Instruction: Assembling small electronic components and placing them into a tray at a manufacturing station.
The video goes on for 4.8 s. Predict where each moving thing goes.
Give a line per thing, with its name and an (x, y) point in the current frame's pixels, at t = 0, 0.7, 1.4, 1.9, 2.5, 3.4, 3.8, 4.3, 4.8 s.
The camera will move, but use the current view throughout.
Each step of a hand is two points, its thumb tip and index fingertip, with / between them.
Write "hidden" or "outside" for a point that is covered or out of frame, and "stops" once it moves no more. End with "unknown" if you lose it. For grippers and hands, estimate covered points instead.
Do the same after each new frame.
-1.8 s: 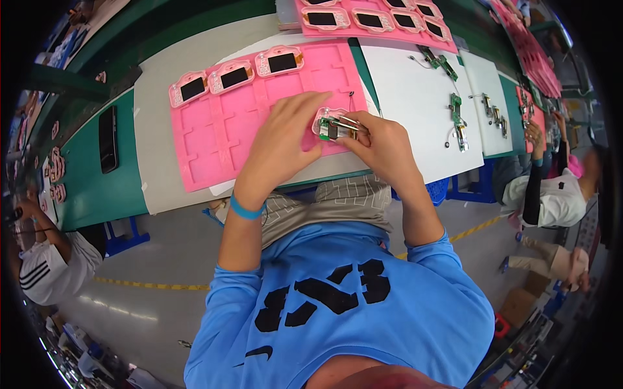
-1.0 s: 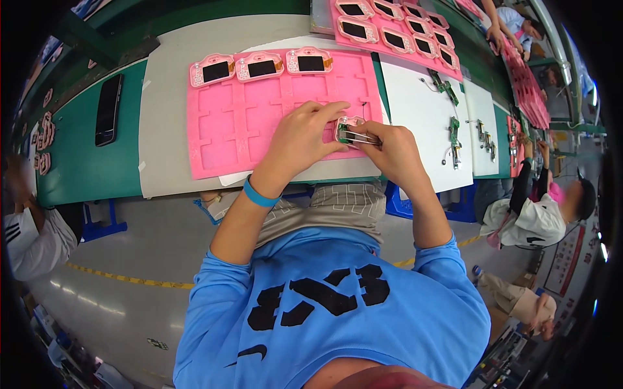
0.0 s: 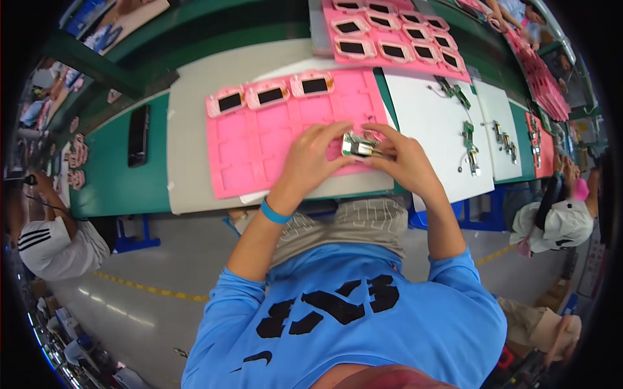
metal tweezers: (382, 152) (383, 159) (470, 116) (364, 195) (355, 134) (367, 190) (376, 177) (362, 189) (349, 169)
pink toy casing with circuit board: (361, 145) (209, 50) (202, 56) stops
pink toy casing with screen: (312, 85) (312, 85) (312, 85) (312, 85) (335, 129) (346, 157) stops
green circuit board with battery: (445, 87) (445, 87) (440, 111) (335, 211) (288, 209) (328, 143) (334, 143) (325, 146) (325, 146)
left hand: (349, 158)/(351, 123) (201, 57)/(200, 45) (356, 229)/(370, 204) (344, 215)/(353, 210) (296, 208)/(304, 214) (347, 150)/(336, 142) (348, 151)/(338, 141) (339, 151)/(337, 140) (339, 153)/(335, 139)
right hand: (373, 160)/(370, 136) (392, 163)/(388, 150) (455, 117)/(452, 112) (353, 204)/(348, 199) (361, 143)/(352, 130) (364, 176)/(357, 187) (375, 178)/(367, 191) (361, 173)/(353, 189) (355, 174)/(350, 187)

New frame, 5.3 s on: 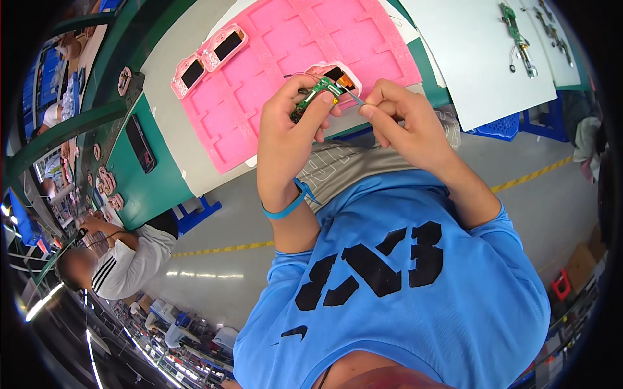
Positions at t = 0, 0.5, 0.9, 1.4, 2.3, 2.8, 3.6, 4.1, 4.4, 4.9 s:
metal tweezers: (355, 98) (356, 98) (357, 99) (413, 79) (363, 53) (357, 56) (334, 58) (335, 74) (335, 63) (372, 78)
pink toy casing with screen: (336, 80) (336, 80) (336, 80) (348, 71) (347, 69) (344, 70) (317, 66) (317, 71) (311, 69) (153, 32)
green circuit board with battery: (315, 97) (317, 97) (318, 96) (339, 76) (338, 74) (334, 73) (315, 47) (313, 78) (307, 71) (152, 33)
left hand: (327, 95)/(326, 83) (332, 95)/(333, 88) (332, 94)/(333, 88) (345, 63)/(342, 58) (350, 91)/(324, 36) (354, 91)/(324, 43) (323, 91)/(282, 48) (324, 93)/(287, 52) (320, 88)/(287, 50) (152, 56)/(139, 41)
right hand: (367, 114)/(371, 121) (369, 114)/(376, 120) (369, 114)/(375, 120) (402, 99)/(394, 86) (371, 77)/(362, 52) (366, 77)/(357, 53) (334, 69)/(323, 45) (346, 80)/(325, 61) (339, 75)/(318, 51) (370, 83)/(363, 65)

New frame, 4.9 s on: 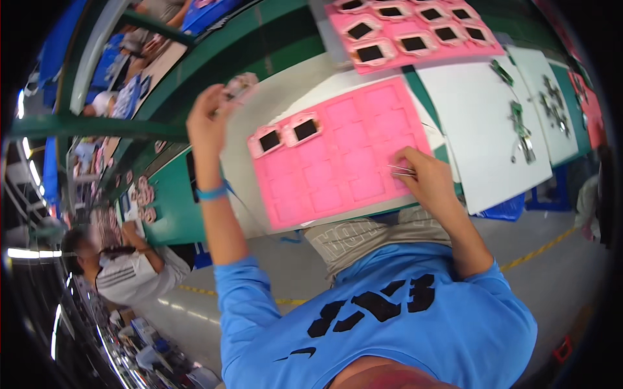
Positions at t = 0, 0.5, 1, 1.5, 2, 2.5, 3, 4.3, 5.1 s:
metal tweezers: (402, 171) (511, 84) (436, 162) (390, 219) (316, 125) (380, 180) (395, 206) (366, 191) (367, 194)
pink toy casing with screen: (238, 88) (229, 90) (205, 130) stops
pink toy casing with screen: (304, 129) (304, 129) (304, 129) (304, 129) (302, 125) (351, 179) stops
green circuit board with battery: (237, 88) (229, 90) (205, 119) (205, 119) (205, 119) (205, 119) (205, 119) hidden hidden
green circuit board with battery: (501, 72) (502, 75) (417, 179) (376, 242) (347, 234) (332, 228) (348, 174) (342, 195) (342, 197)
left hand: (233, 109)/(224, 90) (236, 104)/(223, 82) (401, 211)/(405, 183) (396, 247)/(395, 233) (353, 229)/(359, 234) (338, 214)/(345, 221) (360, 175)/(352, 173) (351, 198)/(350, 186) (356, 197)/(356, 188)
right hand: (400, 175)/(397, 161) (507, 81)/(511, 79) (442, 168)/(446, 177) (388, 232)/(381, 227) (326, 143)/(323, 138) (387, 190)/(387, 191) (391, 195)/(386, 207) (374, 204)/(372, 211) (379, 205)/(375, 204)

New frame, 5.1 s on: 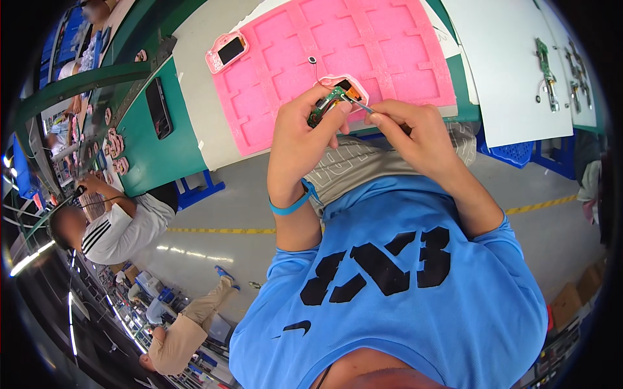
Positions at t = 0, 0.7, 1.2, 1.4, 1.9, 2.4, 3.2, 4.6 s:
metal tweezers: (362, 106) (355, 83) (358, 74) (356, 74) (404, 73) (474, 56) (541, 50) (452, 124)
pink toy casing with screen: (345, 92) (348, 87) (346, 76) (345, 75) (299, 58) (189, 11) (144, 46) (144, 46)
pink toy casing with screen: (228, 52) (228, 52) (228, 52) (228, 52) (228, 52) (228, 52) (318, 61) (371, 77)
green circuit board with battery: (327, 104) (342, 103) (331, 88) (329, 87) (289, 59) (189, 10) (147, 45) (147, 45)
green circuit board with battery: (542, 56) (542, 56) (542, 56) (542, 56) (542, 56) (542, 56) (535, 45) (411, 149)
left hand: (347, 109)/(348, 97) (331, 70)/(347, 72) (346, 96)/(322, 48) (347, 96)/(318, 50) (288, 82)/(260, 45) (184, 21)/(178, 7) (313, 85)/(319, 75) (408, 156)/(416, 137)
right hand: (378, 121)/(372, 119) (363, 94)/(346, 70) (357, 83)/(351, 65) (357, 81)/(350, 63) (403, 76)/(397, 51) (524, 74)/(523, 68) (536, 60)/(541, 42) (432, 138)/(429, 129)

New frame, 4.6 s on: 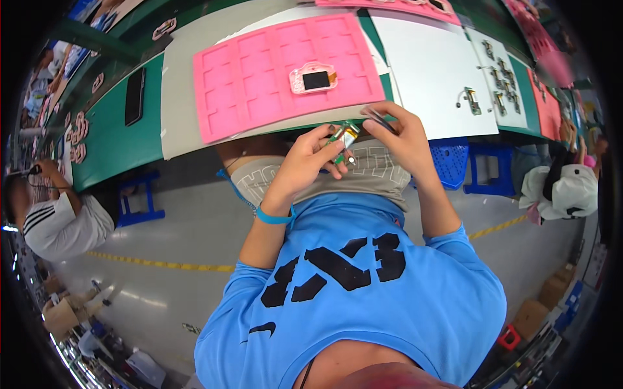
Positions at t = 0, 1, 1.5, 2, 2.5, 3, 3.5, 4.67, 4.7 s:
metal tweezers: (381, 120) (366, 108) (353, 113) (339, 118) (337, 119) (325, 107) stops
green circuit board with battery: (346, 136) (303, 108) (317, 62) (309, 62) (311, 64) (301, 86) (300, 88) (303, 84) (304, 82)
left hand: (344, 146)/(351, 135) (306, 113)/(303, 119) (325, 81)/(313, 71) (317, 81)/(312, 72) (317, 82)/(312, 72) (307, 100)/(306, 91) (309, 103)/(306, 96) (314, 96)/(311, 93) (316, 93)/(312, 90)
right hand: (364, 131)/(361, 126) (367, 115)/(354, 116) (353, 105)/(342, 113) (336, 103)/(329, 115) (332, 106)/(329, 117) (330, 119)/(331, 124) (333, 118)/(334, 124) (335, 124)/(337, 126) (338, 122)/(339, 123)

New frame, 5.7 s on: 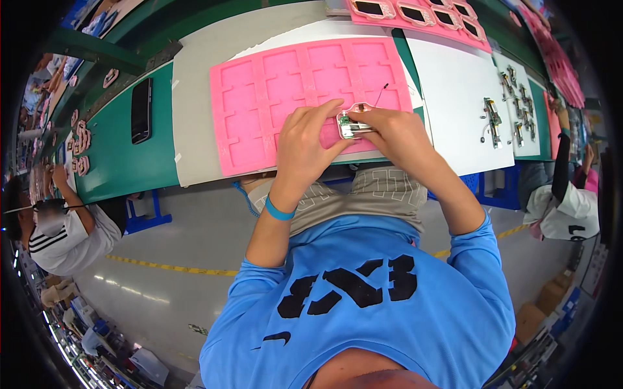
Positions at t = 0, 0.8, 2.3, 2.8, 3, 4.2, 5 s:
metal tweezers: (361, 127) (398, 134) hidden (488, 42) (490, 42) (339, 19) (388, 97)
pink toy casing with screen: (357, 122) (301, 68) (178, 29) (160, 39) stops
green circuit board with battery: (353, 124) (298, 74) (179, 29) (160, 39) stops
pink tray full of toy casings: (423, 15) (423, 15) (423, 15) (414, 4) (415, 3) (249, 123) (272, 118)
left hand: (348, 140)/(340, 103) (283, 90)/(272, 64) (209, 26)/(213, 22) (341, 9)/(339, 23) (339, 3)/(342, 16) (237, 217)/(233, 201) (246, 206)/(252, 195)
right hand: (365, 131)/(355, 115) (389, 136)/(388, 119) outside (482, 42)/(482, 51) (481, 42)/(479, 46) (333, 31)/(324, 29) (390, 102)/(386, 81)

